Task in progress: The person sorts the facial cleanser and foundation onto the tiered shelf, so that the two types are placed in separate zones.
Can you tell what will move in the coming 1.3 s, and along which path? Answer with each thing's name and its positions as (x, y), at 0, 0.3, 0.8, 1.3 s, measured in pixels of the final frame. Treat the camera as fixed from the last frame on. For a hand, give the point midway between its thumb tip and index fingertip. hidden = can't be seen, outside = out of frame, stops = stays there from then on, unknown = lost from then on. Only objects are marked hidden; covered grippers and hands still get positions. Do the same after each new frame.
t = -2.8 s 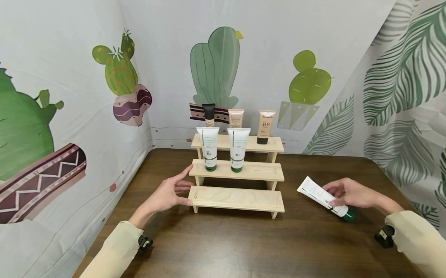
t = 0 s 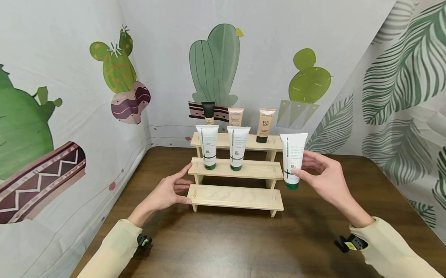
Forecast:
white facial cleanser tube with green cap: (293, 160) (286, 154) (272, 151) (265, 150)
right hand: (297, 162) (289, 156) (275, 152) (268, 151)

